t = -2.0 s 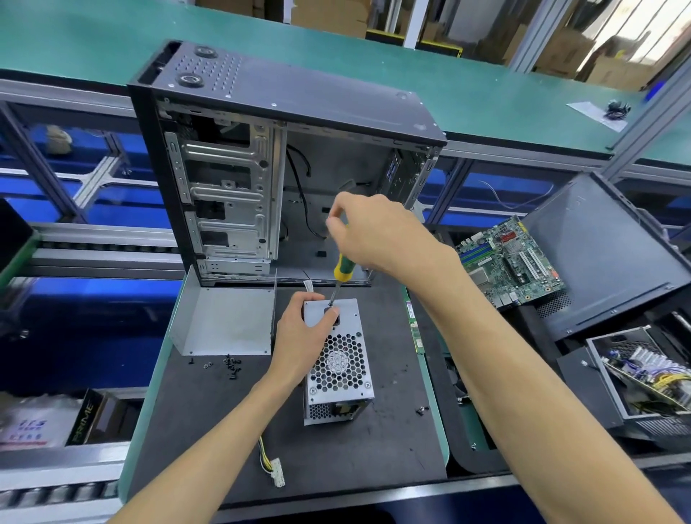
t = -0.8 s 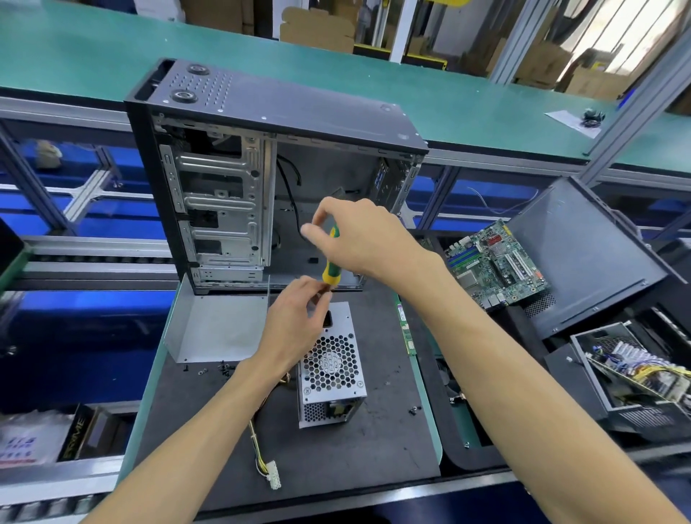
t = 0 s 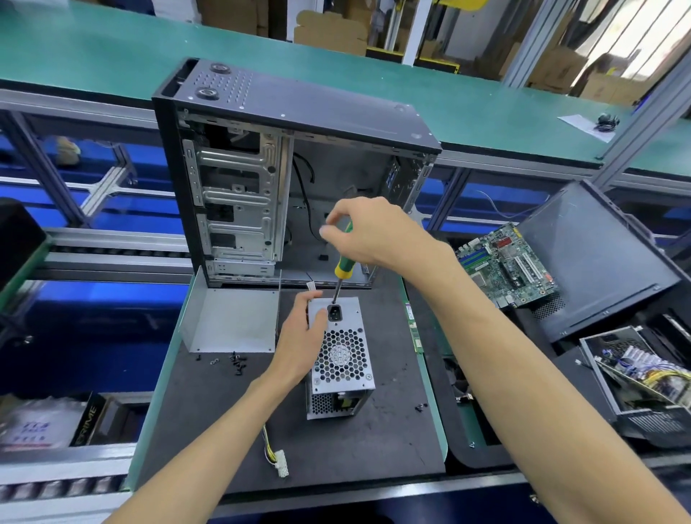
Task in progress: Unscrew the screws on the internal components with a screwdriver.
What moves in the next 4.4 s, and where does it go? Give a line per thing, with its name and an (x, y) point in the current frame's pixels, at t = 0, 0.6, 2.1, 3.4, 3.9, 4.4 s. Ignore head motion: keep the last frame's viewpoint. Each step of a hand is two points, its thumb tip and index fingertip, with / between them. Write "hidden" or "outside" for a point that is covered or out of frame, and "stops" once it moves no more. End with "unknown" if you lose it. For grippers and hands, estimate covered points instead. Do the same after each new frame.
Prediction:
green and yellow screwdriver: (343, 269) (339, 269) (341, 261) (354, 256) (364, 249) (450, 298)
left hand: (321, 309)/(324, 293) (338, 288)/(341, 286) (327, 314)/(333, 297) (333, 302)/(340, 294) (337, 290)/(337, 290) (412, 311)/(412, 312)
right hand: (326, 224)/(328, 223) (312, 228)/(323, 215) (331, 237)/(342, 247) (349, 227)/(358, 241) (363, 219)/(368, 234) (454, 257)/(457, 275)

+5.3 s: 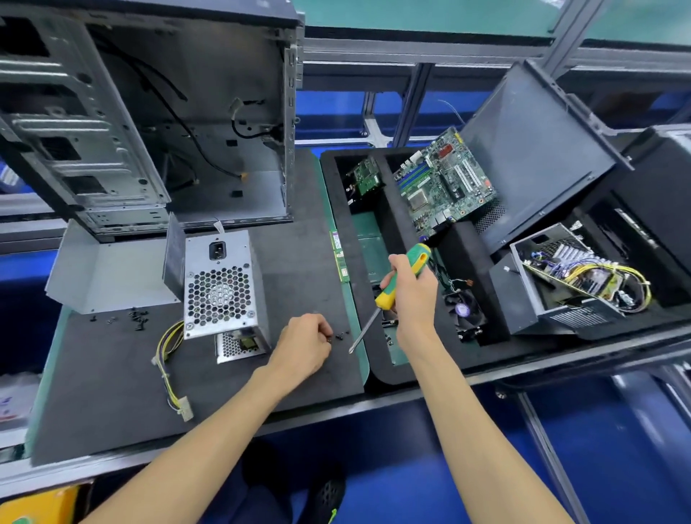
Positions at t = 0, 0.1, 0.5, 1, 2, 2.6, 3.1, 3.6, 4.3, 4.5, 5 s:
green and yellow screwdriver: (388, 296) (384, 290) (325, 206) (185, 218) (179, 223) (161, 228) (140, 229) (156, 244) (158, 234) (145, 240) (146, 237)
left hand: (317, 342)/(332, 339) (318, 342)/(332, 336) (248, 268)/(284, 260) (190, 277)/(202, 280) (188, 280)/(206, 280) (186, 277)/(204, 282) (204, 295)/(210, 281) (204, 296)/(207, 282) (202, 296)/(209, 280) (204, 296)/(211, 280) (178, 256)/(187, 250)
right hand: (391, 260)/(394, 274) (391, 250)/(392, 265) (354, 158)/(328, 191) (163, 168)/(201, 204) (160, 175)/(192, 202) (136, 197)/(165, 206) (106, 164)/(131, 171) (87, 189)/(117, 171) (111, 176)/(135, 184) (84, 194)/(96, 175) (86, 180)/(86, 177)

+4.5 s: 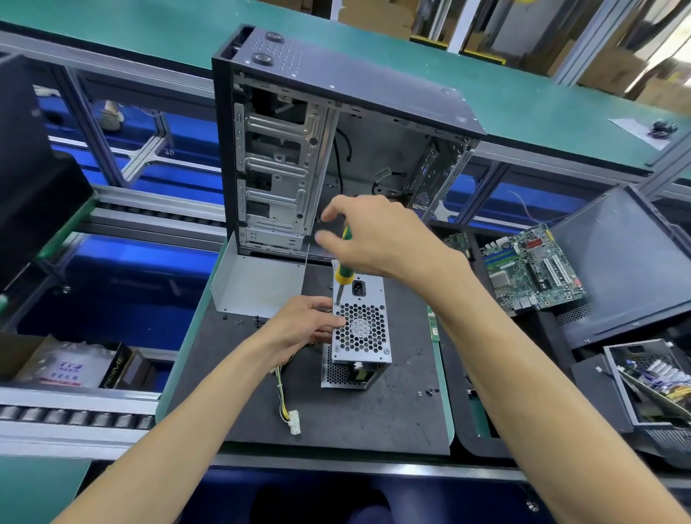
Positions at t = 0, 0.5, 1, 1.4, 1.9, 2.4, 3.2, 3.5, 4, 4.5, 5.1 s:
green and yellow screwdriver: (344, 271) (345, 269) (342, 263) (344, 262) (345, 261) (349, 259) (388, 242) (459, 262) (515, 357) (512, 376) (459, 276)
small silver screw: hidden hidden hidden hidden hidden hidden hidden (398, 296) (412, 354) (421, 396) (420, 397)
left hand: (344, 324)/(343, 311) (345, 287)/(351, 283) (345, 289)/(338, 286) (351, 286)/(330, 289) (350, 289)/(330, 292) (351, 294)/(331, 294) (336, 301)/(334, 300) (402, 279)/(397, 275) (445, 378)/(457, 381) (412, 401)/(419, 401) (391, 310)/(400, 310)
right hand: (323, 229)/(322, 215) (326, 219)/(317, 215) (321, 229)/(328, 219) (327, 234)/(336, 216) (326, 221)/(337, 207) (329, 214)/(346, 206) (398, 208)/(408, 199) (493, 219)/(497, 222) (538, 319)/(543, 322) (528, 341)/(536, 341) (514, 247)/(501, 257)

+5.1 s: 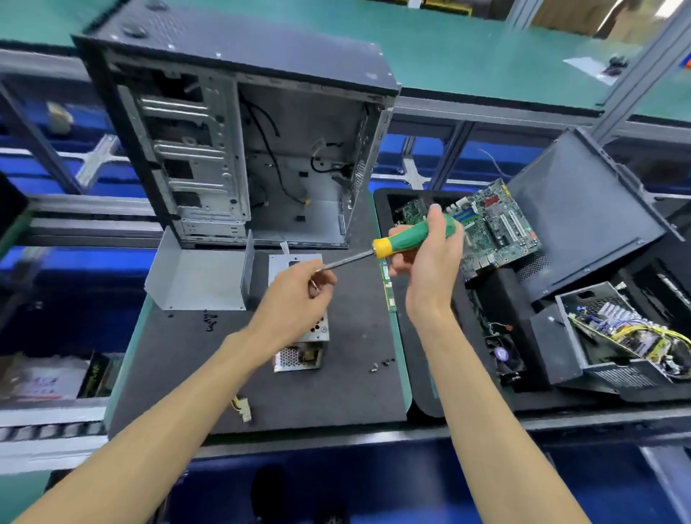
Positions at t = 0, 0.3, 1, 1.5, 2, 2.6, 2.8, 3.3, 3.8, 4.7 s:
green and yellow screwdriver: (385, 246) (341, 251) (340, 253) (320, 254) (316, 255) (319, 255) (323, 256) stops
left hand: (325, 288)/(334, 288) (324, 295)/(321, 279) (325, 287)/(325, 281) (320, 288)/(320, 284) (322, 294)/(323, 282) (324, 279)/(323, 279) (324, 278)/(321, 279) (337, 300)/(319, 272) (334, 295)/(326, 275) (326, 284)/(322, 280)
right hand: (435, 210)/(426, 221) (356, 205)/(369, 209) (350, 210)/(366, 211) (309, 216)/(328, 211) (301, 210)/(299, 201) (305, 233)/(287, 223) (304, 203)/(326, 230) (328, 238)/(335, 228) (329, 210)/(333, 213) (351, 176)/(335, 218)

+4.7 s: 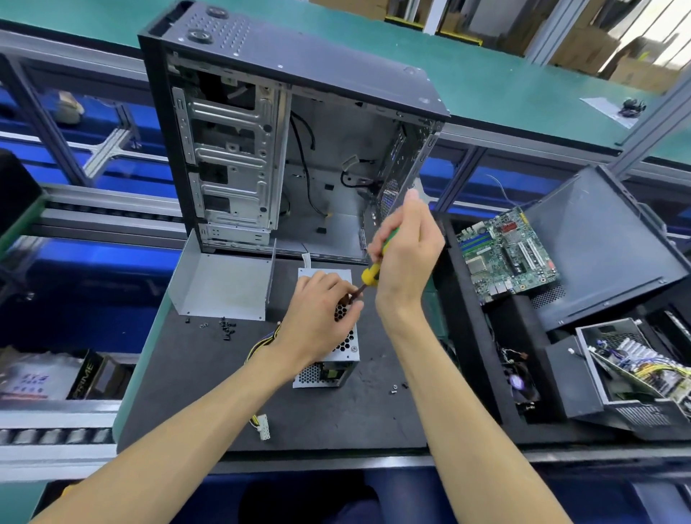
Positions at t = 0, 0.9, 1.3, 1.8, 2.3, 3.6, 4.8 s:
green and yellow screwdriver: (373, 273) (351, 275) (353, 263) (351, 265) (355, 262) (355, 268) (369, 264)
left hand: (358, 301)/(353, 296) (357, 304)/(350, 294) (350, 294)/(352, 291) (359, 308)/(344, 294) (349, 293)/(352, 297) (351, 291)/(360, 285) (362, 284)/(367, 285)
right hand: (406, 196)/(384, 236) (360, 196)/(366, 253) (333, 192)/(346, 236) (351, 183)/(363, 237) (361, 189)/(353, 225) (325, 191)/(352, 238) (360, 179)/(373, 229)

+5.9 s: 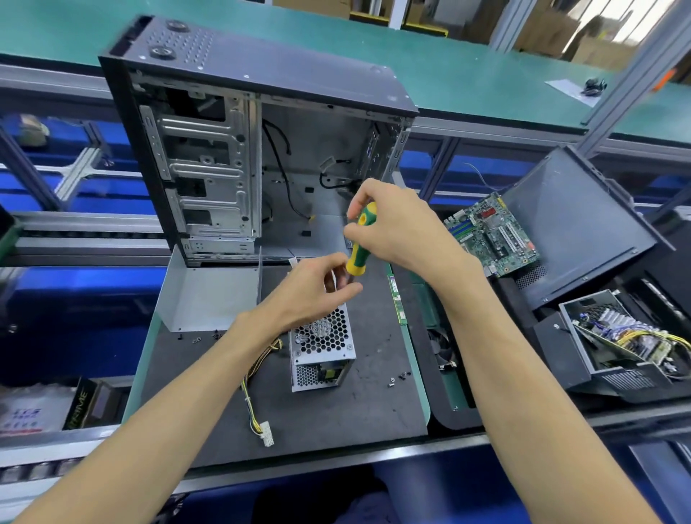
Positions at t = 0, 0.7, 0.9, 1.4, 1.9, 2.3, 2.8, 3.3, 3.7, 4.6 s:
green and yellow screwdriver: (357, 259) (357, 256) (359, 260) (425, 266) (470, 338) (463, 341) (391, 264) (324, 308) stops
left hand: (358, 282)/(349, 285) (343, 300)/(345, 297) (346, 298)/(342, 296) (380, 302)/(380, 301) (388, 386)/(398, 388) (383, 390)/(391, 371) (314, 330)/(337, 335) (286, 339)/(292, 344) (288, 345)/(295, 347) (297, 355)/(294, 347)
right hand: (346, 226)/(353, 215) (351, 225)/(364, 209) (355, 228)/(371, 215) (445, 221)/(460, 211) (482, 299)/(493, 295) (475, 302)/(487, 299) (428, 218)/(436, 224) (326, 261)/(339, 254) (328, 263)/(341, 256) (322, 260)/(336, 258)

